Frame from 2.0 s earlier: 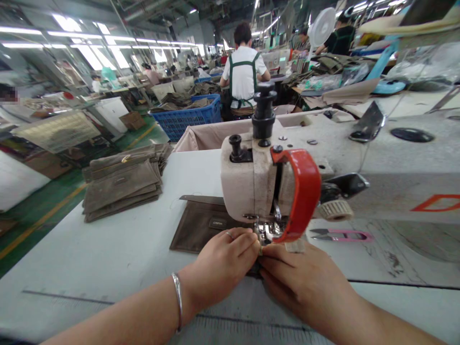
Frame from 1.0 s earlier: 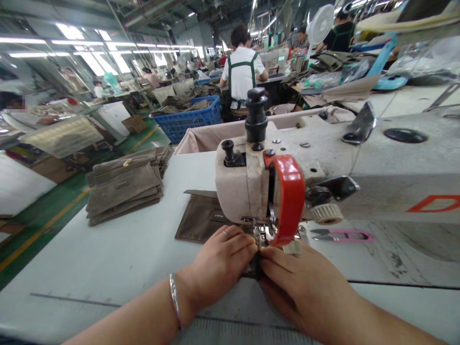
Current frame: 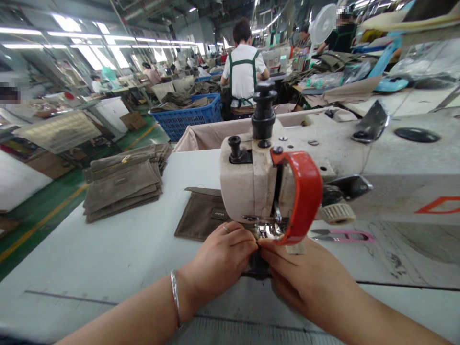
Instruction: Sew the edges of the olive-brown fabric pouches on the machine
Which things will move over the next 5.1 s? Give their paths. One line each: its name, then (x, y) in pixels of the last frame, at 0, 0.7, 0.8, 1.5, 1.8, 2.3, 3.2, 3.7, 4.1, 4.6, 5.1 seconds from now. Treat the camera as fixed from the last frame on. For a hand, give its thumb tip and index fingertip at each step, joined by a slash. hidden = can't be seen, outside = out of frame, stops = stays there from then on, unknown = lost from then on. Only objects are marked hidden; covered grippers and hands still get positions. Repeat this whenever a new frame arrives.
olive-brown fabric pouch: (211, 217) (213, 207) (213, 206) (213, 207) (206, 219) (198, 233) (221, 300) (229, 283) (217, 272) (232, 288) (235, 308)
left hand: (258, 249)/(262, 252) (253, 234)/(261, 237) (253, 232)/(262, 232) (250, 228)/(257, 229) (247, 231)/(257, 231) (234, 237)/(251, 237) (248, 254)/(259, 255) (228, 244)/(225, 229) (216, 249)/(226, 255) (194, 281)/(202, 339) (246, 277)/(271, 279)
right hand: (279, 270)/(260, 260) (270, 254)/(259, 238) (270, 251)/(259, 236) (269, 252)/(259, 236) (270, 252)/(259, 239) (267, 255)/(256, 245) (273, 263)/(264, 258) (272, 261)/(263, 257) (267, 259)/(253, 248) (262, 268)/(255, 265) (267, 330)/(253, 317)

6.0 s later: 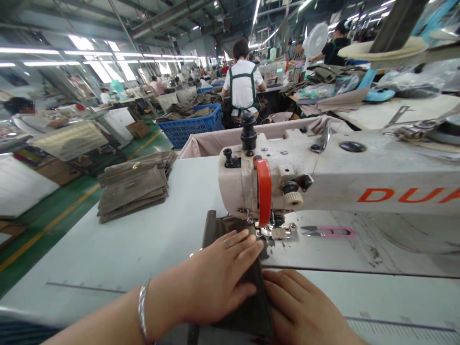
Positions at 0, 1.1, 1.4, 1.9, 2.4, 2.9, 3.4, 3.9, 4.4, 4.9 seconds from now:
olive-brown fabric pouch: (234, 273) (231, 266) (230, 262) (230, 257) (229, 241) (226, 221) (222, 203) (219, 197) (216, 197) (212, 258)
left hand: (252, 292)/(266, 256) (249, 322)/(256, 300) (252, 325)/(259, 312) (247, 316)/(259, 319) (251, 294)/(260, 297) (248, 262)/(257, 261) (248, 233)/(253, 234) (246, 225)/(251, 227) (244, 229)/(250, 227) (250, 307)/(256, 259)
right hand: (260, 311)/(256, 305) (276, 338)/(267, 341) (275, 338)/(263, 332) (281, 340)/(266, 335) (272, 310)/(256, 298) (267, 278)/(257, 270) (266, 252)/(255, 239) (267, 250)/(256, 237) (267, 251)/(256, 242) (273, 270)/(258, 266)

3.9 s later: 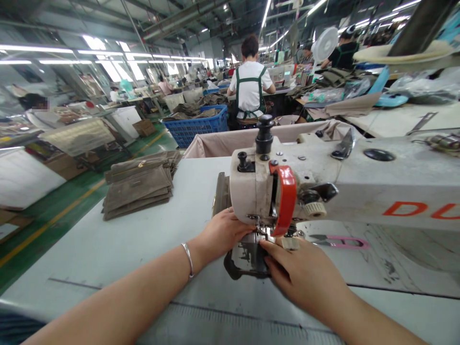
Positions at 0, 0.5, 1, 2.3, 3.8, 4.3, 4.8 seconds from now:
olive-brown fabric pouch: (224, 199) (221, 199) (215, 262) (217, 227) (217, 219) stops
left hand: (251, 229)/(256, 231) (249, 234)/(256, 231) (255, 317)/(262, 266) (247, 254)/(257, 242) (254, 238)/(259, 238) stops
right hand: (273, 257)/(261, 243) (273, 258)/(261, 248) (279, 279)/(263, 273) (285, 252)/(276, 248) (273, 243)/(265, 242) stops

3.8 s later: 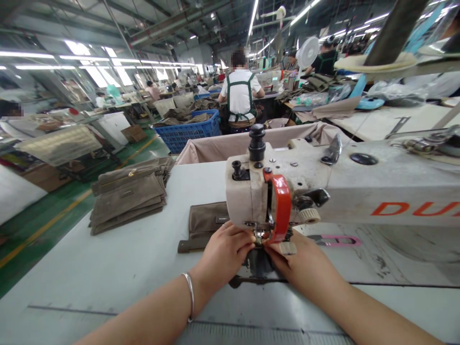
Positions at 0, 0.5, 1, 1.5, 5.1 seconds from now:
olive-brown fabric pouch: (128, 200) (128, 200) (128, 200) (128, 200) (138, 216)
left hand: (252, 243)/(257, 243) (253, 242)/(256, 242) (252, 242)/(254, 244) (253, 243)/(256, 238) (167, 229)/(168, 226)

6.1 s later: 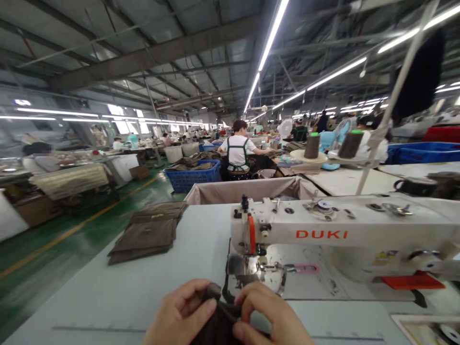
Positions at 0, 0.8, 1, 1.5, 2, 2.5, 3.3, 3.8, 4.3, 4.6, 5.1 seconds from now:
olive-brown fabric pouch: (221, 324) outside outside outside (216, 285) (218, 283) (219, 283) (220, 281) (220, 281) (219, 279) (219, 268)
left hand: (218, 302)/(220, 293) (227, 323)/(226, 311) (228, 323)/(226, 312) (219, 318)/(224, 316) (238, 254)/(242, 252) (244, 275)/(250, 274) (246, 273)/(252, 273) (249, 288)/(252, 273) (243, 298)/(255, 285) (243, 298)/(258, 288) (246, 290)/(255, 280)
right hand: (238, 328)/(244, 329) (258, 324)/(266, 333) (258, 325)/(269, 335) outside (252, 283)/(242, 278) (256, 297)/(246, 288) (258, 293)/(246, 286) (270, 300)/(248, 289) (262, 283)/(265, 284) (260, 320)/(250, 319) (257, 310)/(245, 305)

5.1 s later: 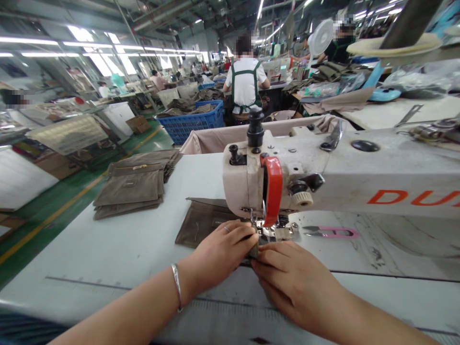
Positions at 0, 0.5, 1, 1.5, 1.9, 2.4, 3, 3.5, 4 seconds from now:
olive-brown fabric pouch: (216, 228) (218, 226) (218, 227) (216, 226) (215, 223) (215, 209) (215, 205) (202, 229) (226, 289)
left hand: (251, 253)/(262, 243) (250, 255)/(258, 253) (254, 256)/(262, 256) (253, 257)/(262, 256) (252, 259)/(259, 258) (252, 236)/(256, 238) (248, 223)/(252, 223) (244, 235)/(254, 232) (237, 241)/(246, 244)
right hand: (264, 278)/(248, 270) (275, 268)/(264, 267) (276, 272)/(260, 265) (277, 271)/(256, 259) (280, 273)/(256, 261) (269, 257)/(257, 243) (266, 252)/(256, 235) (269, 254)/(257, 240) (266, 259)/(254, 243)

